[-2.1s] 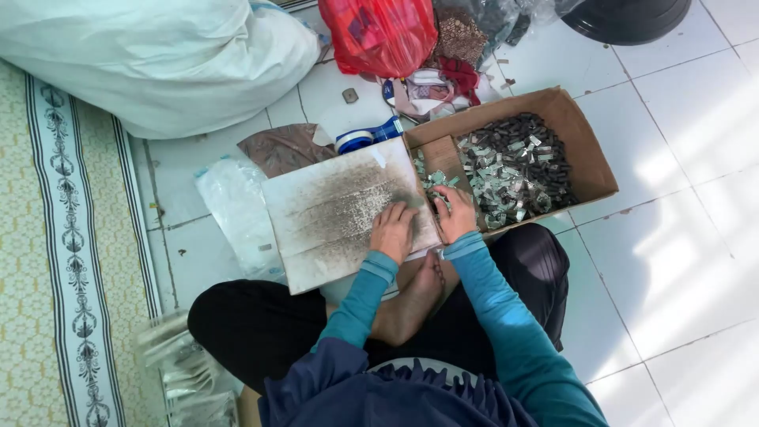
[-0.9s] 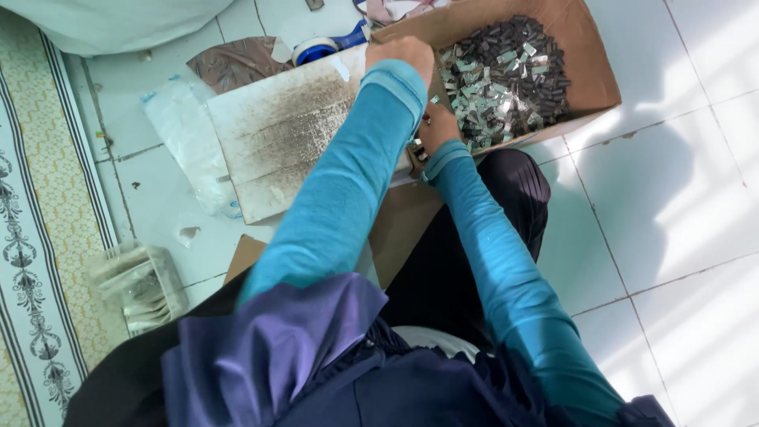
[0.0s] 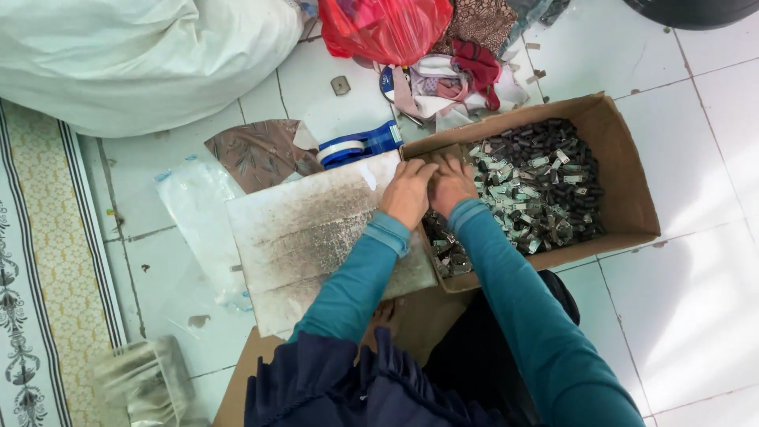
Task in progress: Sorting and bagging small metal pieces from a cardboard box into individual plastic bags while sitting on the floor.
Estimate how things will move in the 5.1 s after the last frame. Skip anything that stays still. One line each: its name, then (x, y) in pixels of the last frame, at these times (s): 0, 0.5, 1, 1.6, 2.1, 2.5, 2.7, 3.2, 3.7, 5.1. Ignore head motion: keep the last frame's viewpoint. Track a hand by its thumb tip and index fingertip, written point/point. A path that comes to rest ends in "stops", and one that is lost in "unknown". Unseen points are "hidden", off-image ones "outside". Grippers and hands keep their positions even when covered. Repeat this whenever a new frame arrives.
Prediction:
small silver metal clip: hidden hidden hidden (451, 193) (426, 209) (437, 202) (415, 200) (339, 228) (344, 231) (344, 231)
left hand: (424, 185)/(436, 166) (411, 179)/(429, 167) (424, 178)/(440, 160) (421, 181)/(438, 177) (420, 193)/(429, 179) (427, 205)/(429, 176) (405, 210)/(411, 183) (315, 237)/(318, 207) (453, 191)/(449, 189) (429, 198)/(431, 196)
right hand: (429, 188)/(430, 171) (450, 219)/(441, 214) (449, 194)/(442, 179) (450, 190)/(446, 180) (444, 206)/(445, 194) (443, 191)/(441, 187) (414, 205)/(414, 195) (345, 219)/(337, 213) (460, 201)/(462, 193) (452, 198)/(452, 190)

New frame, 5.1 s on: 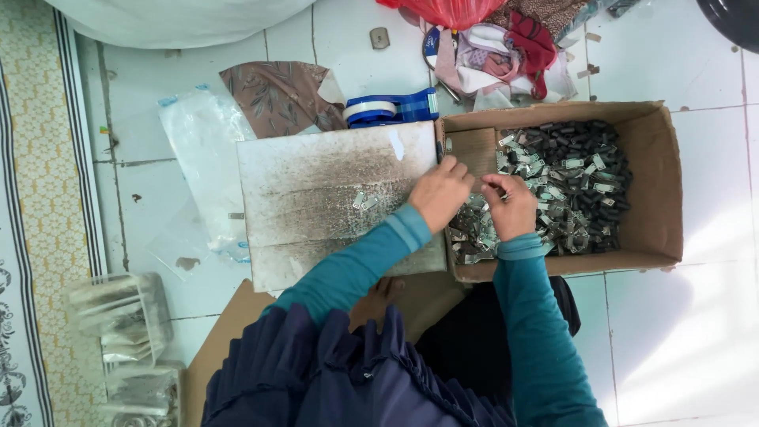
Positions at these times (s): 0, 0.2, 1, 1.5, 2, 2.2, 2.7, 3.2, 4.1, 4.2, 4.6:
small silver metal clip: hidden hidden hidden (481, 198) (474, 192) (445, 196) (372, 190) (370, 209) hidden hidden hidden
small silver metal clip: hidden hidden hidden hidden hidden hidden hidden hidden (397, 208) (374, 201) (380, 204)
left hand: (462, 181)/(465, 180) (476, 184)/(475, 184) (466, 195)/(467, 196) (473, 188)/(472, 195) (470, 192)/(468, 190) (443, 201)/(441, 195) (367, 193)/(373, 181) (467, 192)/(466, 201) (394, 211)/(389, 204) (369, 208)/(366, 193) (459, 192)/(470, 185)
right hand: (483, 187)/(485, 178) (484, 201)/(485, 192) (479, 208)/(482, 207) (489, 200)/(487, 193) (476, 198)/(478, 190) (444, 202)/(448, 196) (416, 194)/(412, 186) (472, 214)/(480, 205) (401, 209)/(402, 203) (386, 207)/(383, 195) (486, 191)/(488, 183)

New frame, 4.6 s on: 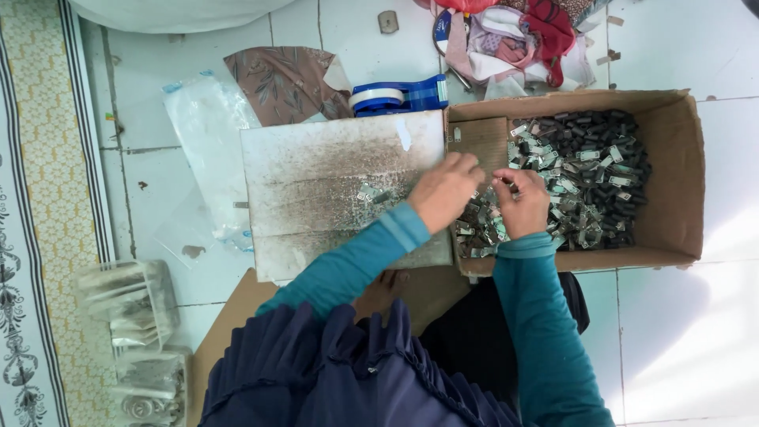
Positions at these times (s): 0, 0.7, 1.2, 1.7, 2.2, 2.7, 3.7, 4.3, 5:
small silver metal clip: hidden hidden (481, 180) (371, 188) (365, 197) stops
small silver metal clip: hidden hidden hidden hidden hidden (495, 192) (373, 186) (373, 186) hidden
left hand: (465, 183)/(478, 176) (469, 176)/(467, 183) (477, 183)/(474, 181) (377, 194)/(378, 172) (478, 203)/(479, 205) (483, 199)/(486, 194) (426, 188)/(440, 178) (475, 201)/(475, 201) (456, 193)/(451, 186)
right hand: (494, 182)/(496, 173) (479, 196)/(488, 188) (484, 180)/(484, 175) (419, 195)/(415, 185) (492, 220)/(495, 207) (501, 205)/(500, 199) (478, 186)/(475, 179) (492, 217)/(493, 210) (461, 198)/(462, 189)

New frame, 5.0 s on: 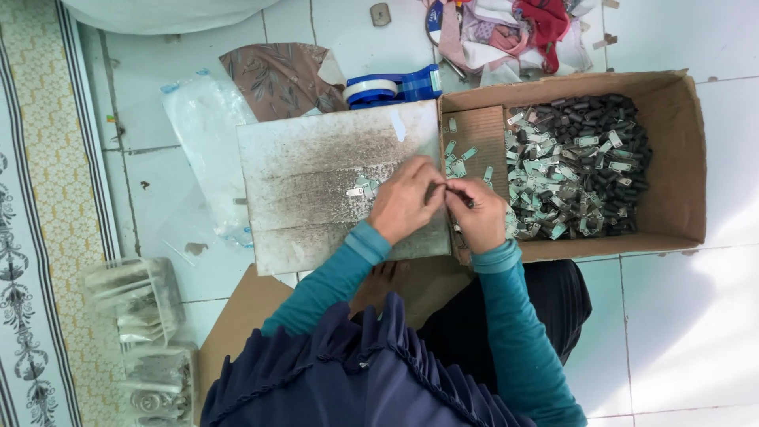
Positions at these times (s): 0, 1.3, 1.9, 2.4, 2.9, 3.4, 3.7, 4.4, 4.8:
small silver metal clip: hidden (487, 193) (376, 178) (369, 175) (369, 175) hidden hidden hidden hidden
small silver metal clip: hidden hidden hidden hidden (489, 204) (416, 191) (381, 186) (375, 193) hidden
left hand: (441, 188)/(435, 181) (479, 201)/(471, 202) (391, 197)/(382, 195) (481, 200)/(485, 194) (477, 209)/(475, 204) (417, 197)/(413, 189) (381, 191)/(382, 170) (469, 202)/(467, 202) (473, 202)/(471, 200)
right hand: (446, 193)/(446, 184) (492, 201)/(494, 192) (416, 190)/(413, 182) (507, 196)/(512, 186) (492, 209)/(489, 203) (420, 190)/(421, 185) (428, 183)/(423, 177) (487, 217)/(484, 210) (479, 220)/(483, 212)

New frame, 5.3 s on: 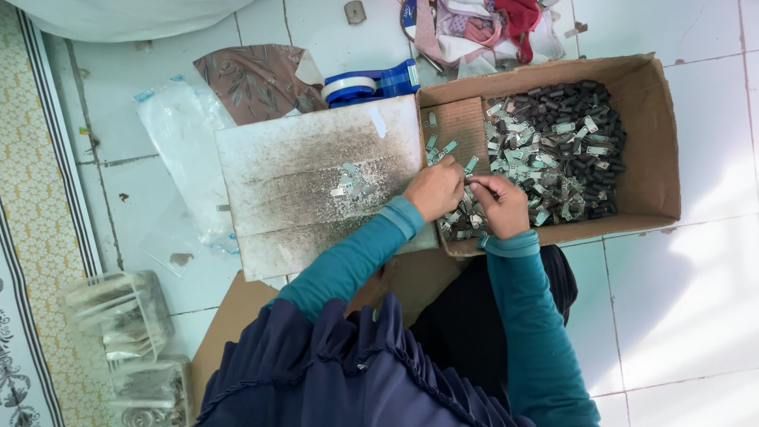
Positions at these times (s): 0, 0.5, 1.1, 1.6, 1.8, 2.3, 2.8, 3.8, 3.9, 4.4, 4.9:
small silver metal clip: (466, 180) (346, 196) (358, 207) stops
small silver metal clip: hidden hidden hidden hidden hidden (457, 178) (340, 171) (352, 165) stops
small silver metal clip: hidden hidden hidden hidden hidden hidden hidden hidden (458, 178) (462, 175) (324, 166)
left hand: (457, 181)/(454, 185) (339, 193)/(329, 176) (451, 191)/(454, 189) (452, 188)/(450, 192) (454, 187)/(450, 193) (453, 179)/(454, 175) (334, 178)/(338, 167) (455, 177)/(454, 180) (451, 176)/(454, 177) (454, 179)/(452, 179) (336, 172)/(331, 152)
right hand: (474, 187)/(470, 179) (383, 184)/(382, 172) (468, 205)/(468, 193) (463, 206)/(468, 198) (464, 208)/(469, 199) (458, 181)/(463, 173) (396, 179)/(394, 172) (464, 181)/(465, 178) (461, 181)/(460, 178) (464, 182)/(467, 176) (393, 183)/(391, 175)

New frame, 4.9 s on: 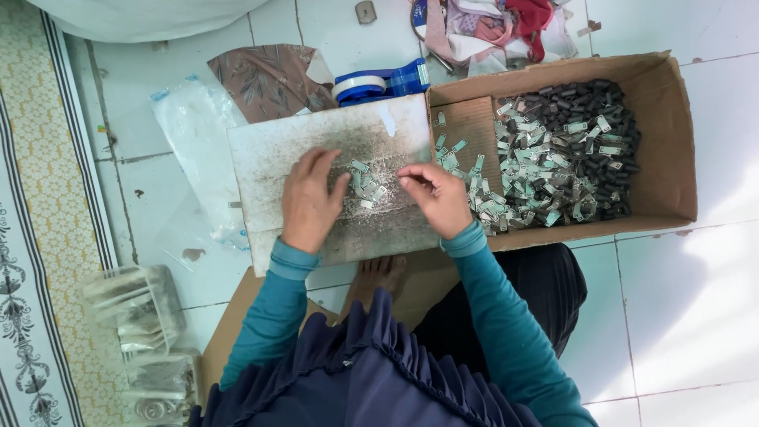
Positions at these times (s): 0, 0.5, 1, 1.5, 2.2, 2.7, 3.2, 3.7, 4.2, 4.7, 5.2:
small silver metal clip: hidden hidden (472, 170) (355, 178) (340, 186) (340, 186) (340, 186) (340, 186) (340, 186) (340, 186) hidden
small silver metal clip: hidden hidden hidden hidden hidden hidden hidden hidden (472, 184) (472, 179) (349, 176)
left hand: (344, 171)/(340, 151) (466, 172)/(469, 169) (466, 167)/(464, 165) (362, 182)/(358, 168) (459, 175)/(459, 175) (443, 177)/(437, 174) (397, 182)/(398, 168) (467, 191)/(465, 190) (470, 180)/(463, 179) (471, 178)/(465, 179) (348, 179)/(346, 167)
right hand: (401, 181)/(399, 173) (466, 179)/(473, 170) (481, 172)/(482, 168) (416, 180)/(412, 173) (470, 182)/(471, 179) (453, 175)/(455, 170) (454, 171)/(452, 165) (476, 205)/(477, 198) (478, 189)/(478, 184) (473, 188)/(476, 182) (396, 184)/(391, 179)

